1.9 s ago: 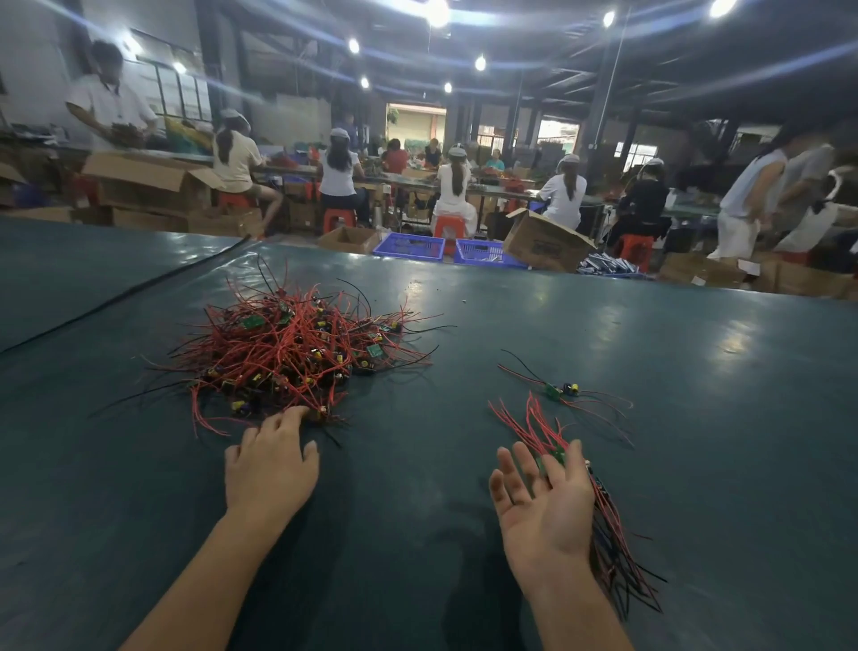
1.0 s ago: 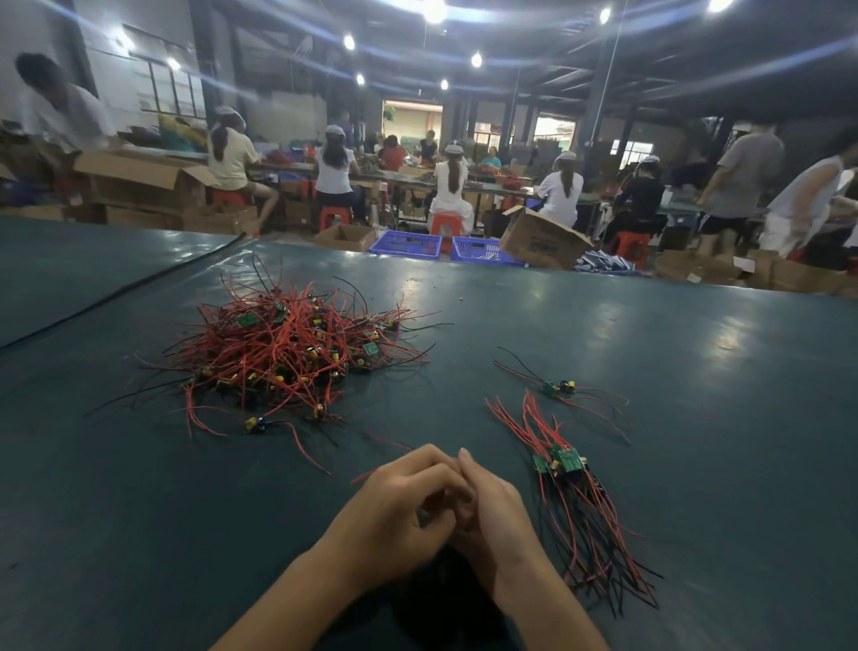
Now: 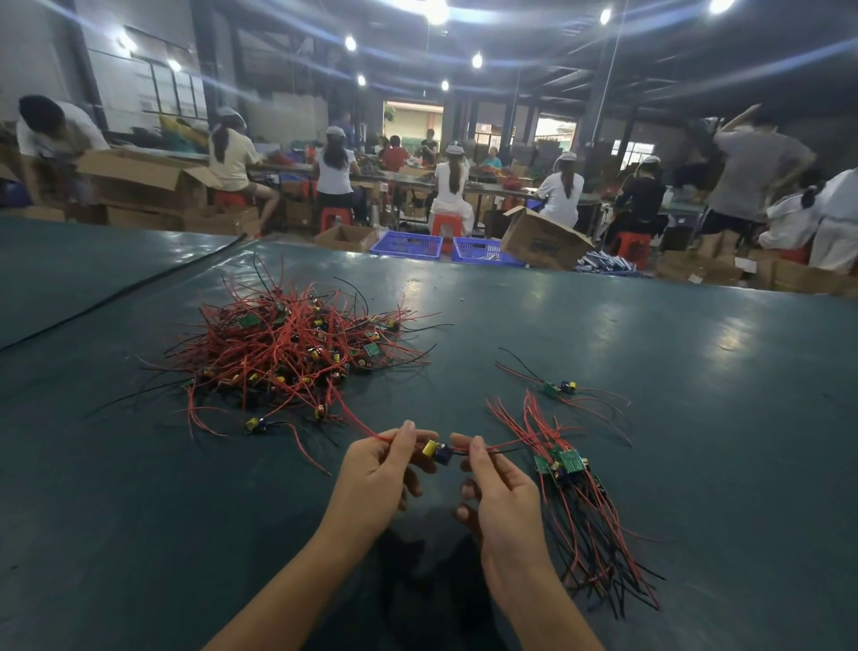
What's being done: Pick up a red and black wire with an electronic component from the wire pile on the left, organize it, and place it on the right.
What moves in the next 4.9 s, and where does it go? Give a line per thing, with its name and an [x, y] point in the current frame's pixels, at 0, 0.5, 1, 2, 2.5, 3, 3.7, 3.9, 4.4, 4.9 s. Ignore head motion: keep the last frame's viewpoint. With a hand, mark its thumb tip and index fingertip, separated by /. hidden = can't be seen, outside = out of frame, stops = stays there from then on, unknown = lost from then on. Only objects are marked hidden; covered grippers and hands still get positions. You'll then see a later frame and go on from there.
red and black wire with component: [437, 452] [418, 440] [411, 459] [440, 468] [423, 446] [442, 453] [450, 464] [455, 467] [431, 446] [473, 481]
left hand: [412, 420]/[441, 442] [426, 420]/[434, 461] [456, 437]/[451, 474] [439, 443]/[426, 499] [452, 436]/[453, 478] [447, 433]/[435, 492] [454, 447]/[441, 499] [458, 453]/[443, 507] [442, 439]/[432, 490] [469, 504]/[470, 480]
right hand: [467, 439]/[440, 443] [528, 428]/[510, 425] [483, 430]/[462, 435] [433, 449]/[425, 467] [444, 442]/[435, 460] [493, 428]/[487, 441] [512, 419]/[484, 431] [559, 419]/[532, 423] [548, 409]/[520, 414] [467, 439]/[462, 447]

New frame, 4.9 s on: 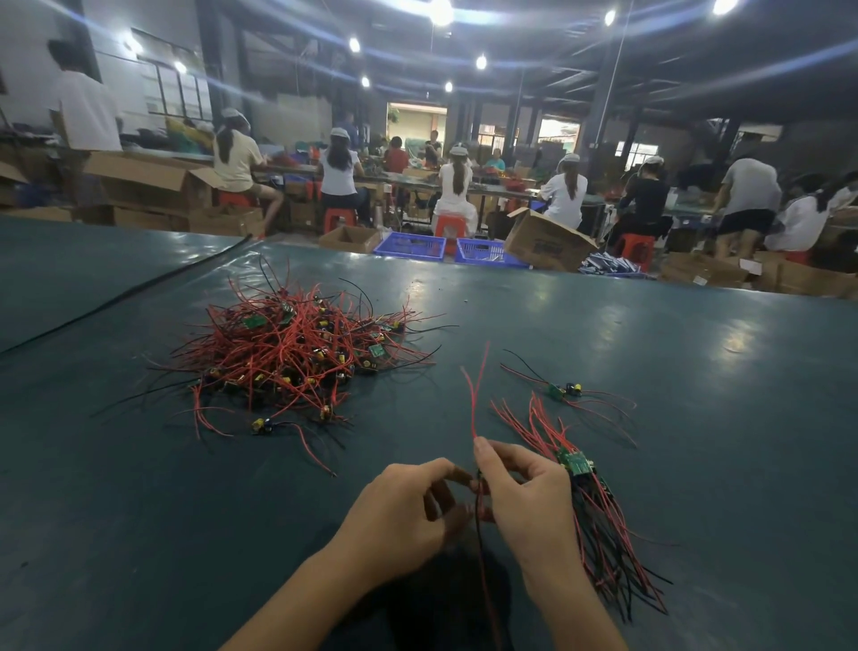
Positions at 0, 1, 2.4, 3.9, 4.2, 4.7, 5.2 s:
red and black wire with component: [479, 483] [542, 478] stops
red and black wire with component: [263, 425] [265, 428] [463, 442] [433, 471] [422, 448] [398, 410] [436, 451]
left hand: [475, 505]/[476, 481] [285, 436]/[293, 417] [481, 472]/[467, 508] [471, 456]/[446, 496] [434, 427]/[433, 460] [405, 412]/[414, 416] [445, 428]/[447, 462]
right hand: [473, 441]/[468, 449] [467, 471]/[487, 444] [482, 435]/[468, 445] [540, 424]/[521, 429] [534, 420]/[527, 414] [513, 422]/[510, 408] [455, 439]/[430, 464]

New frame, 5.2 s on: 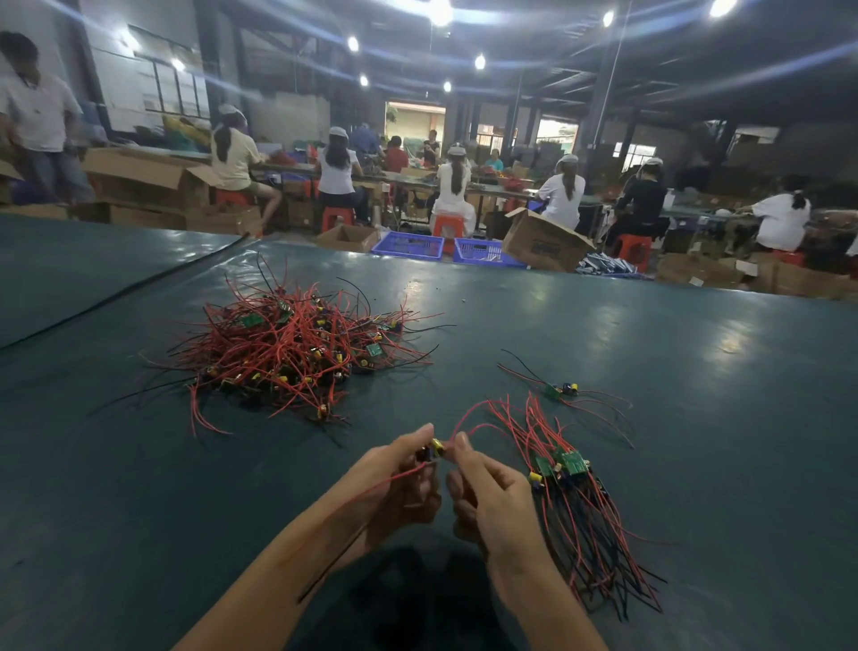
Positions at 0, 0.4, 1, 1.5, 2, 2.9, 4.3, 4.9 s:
red and black wire with component: [432, 450] [456, 445] [432, 457] [432, 461] [434, 460] [528, 475] [538, 477] [538, 477]
red and black wire with component: [322, 409] [322, 409] [322, 409] [322, 409] [322, 409] [323, 409] [456, 459] [467, 466]
left hand: [441, 427]/[443, 461] [462, 481]/[468, 466] [450, 445]/[433, 498] [460, 451]/[450, 498] [471, 452]/[447, 492] [349, 441]/[342, 414] [449, 451]/[447, 450] [422, 424]/[425, 492]
right hand: [451, 438]/[426, 463] [464, 436]/[439, 435] [543, 416]/[526, 419] [454, 435]/[437, 446] [512, 412]/[484, 432] [496, 455]/[508, 459] [465, 439]/[445, 443] [480, 433]/[464, 440]

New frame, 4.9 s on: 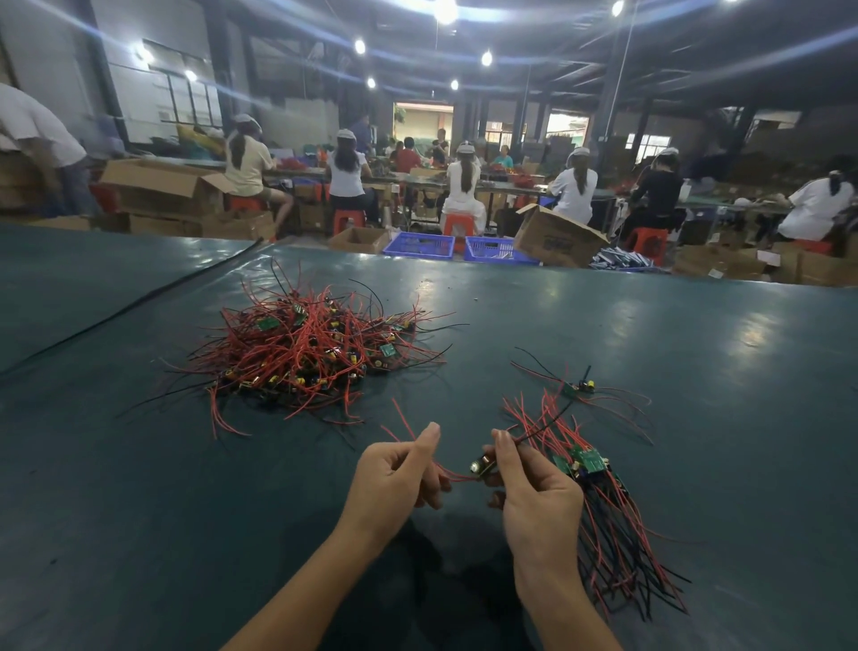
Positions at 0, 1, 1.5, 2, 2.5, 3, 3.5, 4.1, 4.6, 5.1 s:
red and black wire with component: [484, 464] [463, 461] [447, 466] [453, 461] [400, 414] [480, 440] [433, 441] [458, 463] [459, 477] [540, 480]
left hand: [438, 423]/[442, 491] [470, 447]/[478, 462] [467, 450]/[466, 463] [473, 471]/[472, 460] [404, 401]/[426, 405] [466, 467]/[464, 454] [455, 430]/[450, 471] [480, 456]/[465, 495] [473, 488]/[444, 491] [367, 430]/[357, 405]
right hand: [497, 432]/[481, 439] [479, 436]/[463, 435] [544, 424]/[533, 429] [530, 427]/[517, 433] [579, 418]/[501, 417] [486, 435]/[461, 444] [537, 419]/[513, 421] [502, 434]/[487, 454] [450, 453]/[442, 479] [522, 454]/[517, 478]

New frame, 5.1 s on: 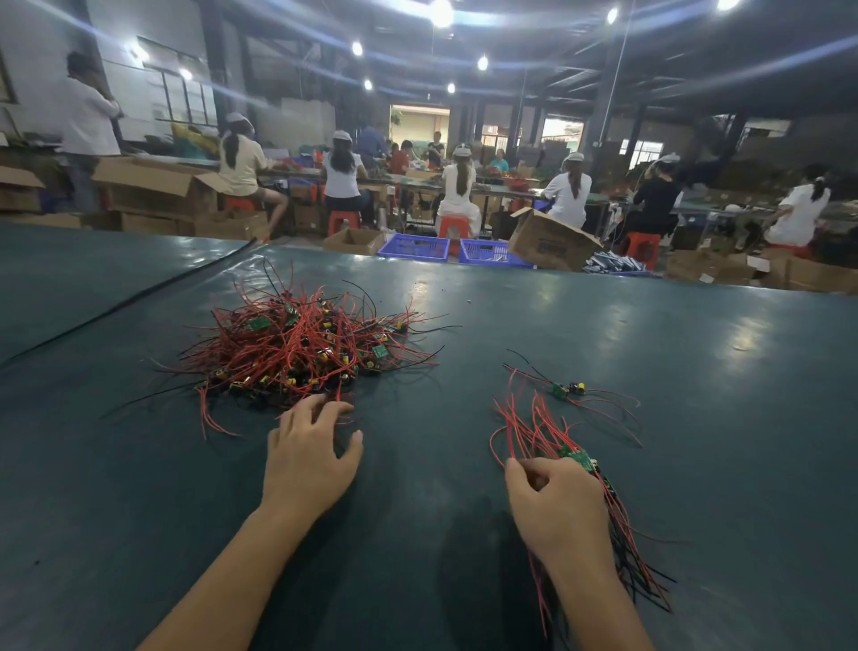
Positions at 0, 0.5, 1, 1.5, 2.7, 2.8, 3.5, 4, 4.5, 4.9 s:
red and black wire with component: [526, 481] [511, 493] [521, 503] stops
red and black wire with component: hidden [323, 405] [341, 451] [404, 450] [441, 466] [429, 453] [428, 466] [436, 471] [421, 437] [421, 460]
left hand: [358, 431]/[348, 406] [358, 415]/[355, 413] [439, 458]/[436, 462] [427, 443]/[421, 506] [451, 442]/[455, 484] [449, 444]/[456, 497] [437, 448]/[427, 489] [456, 452]/[437, 493] [421, 428]/[433, 442] [423, 420]/[449, 474]
right hand: [510, 456]/[506, 480] [466, 460]/[469, 445] [423, 497]/[425, 471] [481, 443]/[459, 456] [445, 450]/[430, 445] [442, 456]/[427, 449] [546, 428]/[529, 427] [492, 433]/[477, 442] [524, 421]/[505, 417] [450, 441]/[418, 475]

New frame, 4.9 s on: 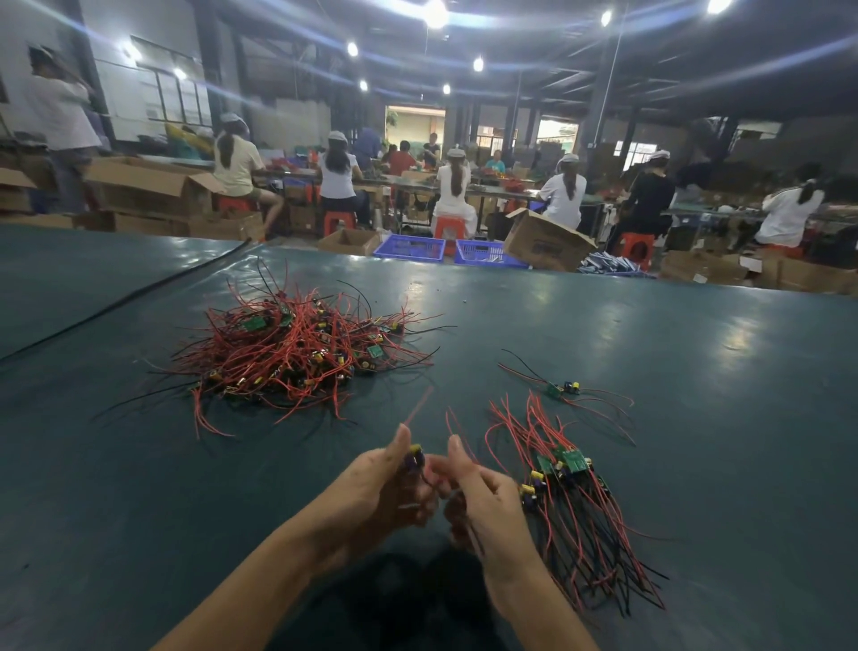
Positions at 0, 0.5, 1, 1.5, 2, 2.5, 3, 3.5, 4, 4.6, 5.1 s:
red and black wire with component: [414, 459] [447, 462] [434, 446] [429, 458] [435, 464] [435, 467] [439, 465] [425, 462] [505, 460] [511, 477] [511, 477]
red and black wire with component: hidden hidden hidden hidden hidden hidden hidden hidden hidden [282, 418] [399, 457]
left hand: [416, 419]/[442, 473] [447, 458]/[450, 491] [407, 424]/[424, 477] [447, 448]/[448, 485] [446, 456]/[447, 488] [442, 452]/[446, 488] [444, 454]/[445, 490] [453, 468]/[445, 474] [377, 442]/[374, 415] [289, 428]/[300, 418] [407, 470]/[419, 470]
right hand: [444, 440]/[412, 474] [445, 444]/[437, 456] [460, 439]/[450, 451] [442, 449]/[427, 456] [456, 444]/[436, 456] [535, 421]/[512, 426] [525, 417]/[509, 424] [432, 451]/[423, 472] [505, 449]/[507, 444] [426, 486]/[444, 447] [449, 450]/[430, 454]

